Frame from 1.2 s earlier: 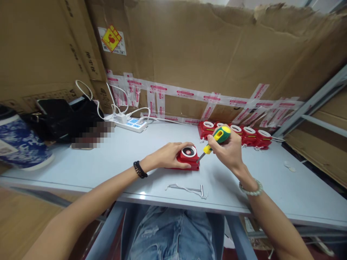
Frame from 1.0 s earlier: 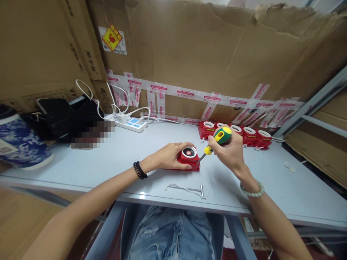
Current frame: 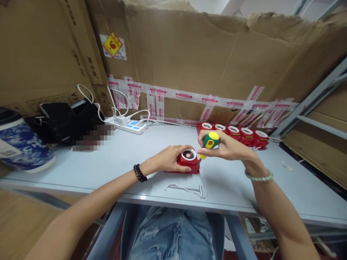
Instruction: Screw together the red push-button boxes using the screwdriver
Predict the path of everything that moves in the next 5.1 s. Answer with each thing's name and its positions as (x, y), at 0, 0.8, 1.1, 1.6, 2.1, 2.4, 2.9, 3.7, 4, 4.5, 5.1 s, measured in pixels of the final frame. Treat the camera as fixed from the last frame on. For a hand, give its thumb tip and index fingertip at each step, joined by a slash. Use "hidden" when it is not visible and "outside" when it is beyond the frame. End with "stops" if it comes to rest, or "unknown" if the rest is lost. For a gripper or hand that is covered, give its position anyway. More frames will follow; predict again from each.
left hand: (191, 171)/(195, 151) (219, 143)/(227, 140) (221, 147)/(226, 133) (203, 168)/(200, 136) (196, 170)/(193, 152) stops
right hand: (200, 154)/(205, 148) (203, 153)/(202, 148) (203, 147)/(205, 140) (204, 140)/(209, 141) (205, 130)/(215, 133) (204, 129)/(212, 137) (208, 138)/(213, 134) (209, 138)/(207, 132) (209, 134)/(214, 130) (205, 136)/(213, 131) (209, 139)/(209, 133)

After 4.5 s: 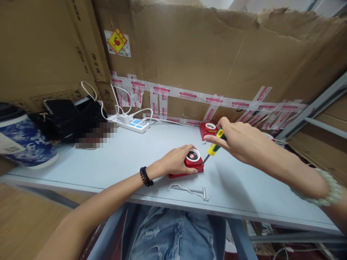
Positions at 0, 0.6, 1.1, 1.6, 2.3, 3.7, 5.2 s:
green and yellow screwdriver: (215, 145) (216, 145) (215, 144) (215, 144) (217, 146) (215, 144) (235, 157)
left hand: (198, 172)/(197, 152) (199, 172)/(197, 152) (199, 172)/(197, 152) (198, 172)/(196, 153) (199, 172)/(197, 152) (199, 172)/(196, 153) (206, 162)/(201, 159)
right hand: (211, 138)/(218, 133) (214, 141)/(214, 134) (213, 140)/(215, 132) (215, 138)/(215, 135) (216, 142)/(216, 133) (212, 141)/(217, 135) (234, 148)/(238, 147)

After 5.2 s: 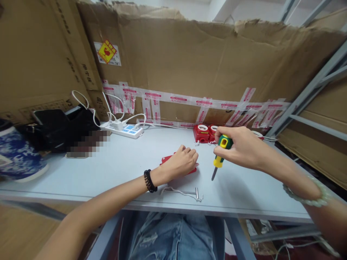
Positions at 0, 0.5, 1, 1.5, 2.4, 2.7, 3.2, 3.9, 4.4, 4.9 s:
green and yellow screwdriver: (220, 155) (216, 150) (210, 144) (208, 142) (210, 145) (210, 146) (210, 146) (209, 145) (199, 136) (199, 137)
left hand: (198, 163)/(193, 160) (191, 166)/(193, 163) (189, 165)/(187, 163) (192, 163)/(188, 161) (191, 161)/(189, 160) (189, 162)/(191, 160) (190, 161)/(190, 160) (190, 173)/(190, 163) (183, 175)/(179, 159) (183, 176)/(179, 158)
right hand: (219, 147)/(222, 145) (214, 144)/(218, 142) (208, 138)/(211, 136) (209, 134)/(210, 133) (211, 138)/(212, 137) (211, 138)/(212, 138) (211, 139)/(212, 137) (211, 138)/(212, 137) (199, 129)/(202, 128) (198, 130)/(201, 129)

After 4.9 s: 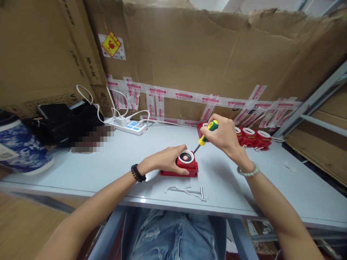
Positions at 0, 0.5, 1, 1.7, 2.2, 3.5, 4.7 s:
green and yellow screwdriver: (206, 136) (198, 135) (199, 136) (198, 137) (200, 137) stops
right hand: (206, 128)/(209, 128) (192, 127)/(201, 127) (192, 130)/(205, 130) (197, 132)/(197, 134) (194, 134)/(201, 129) (199, 133)/(200, 129) (198, 132)/(200, 128)

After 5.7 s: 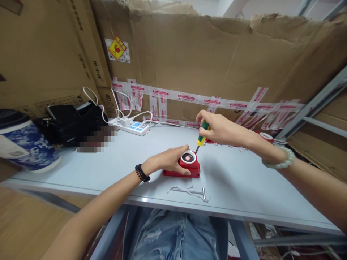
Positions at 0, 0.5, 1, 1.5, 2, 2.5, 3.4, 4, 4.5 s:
green and yellow screwdriver: (202, 136) (203, 136) (203, 136) (202, 135) (204, 135) (202, 136) (223, 157) (215, 159) (224, 189)
small metal screw: hidden hidden hidden hidden hidden hidden hidden (196, 156) (198, 187)
right hand: (202, 129)/(200, 125) (202, 131)/(202, 126) (199, 130)/(200, 124) (199, 128)/(200, 123) (200, 130)/(200, 120) (196, 131)/(198, 118) (202, 143)/(200, 145) (196, 155)/(195, 154) (203, 179)/(201, 181)

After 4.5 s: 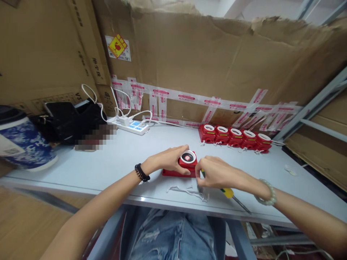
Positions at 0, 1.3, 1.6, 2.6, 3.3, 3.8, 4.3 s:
green and yellow screwdriver: (223, 189) (216, 147) (206, 148) (209, 147) (207, 147) (211, 150) (209, 148)
left hand: (189, 174)/(186, 159) (190, 162)/(191, 142) (192, 169)/(199, 146) (191, 175)/(193, 146) stops
right hand: (203, 179)/(201, 181) (208, 121)/(212, 132) (201, 121)/(208, 138) (205, 125)/(210, 139) (196, 133)/(211, 139) (202, 141)/(214, 138) (201, 143)/(209, 139)

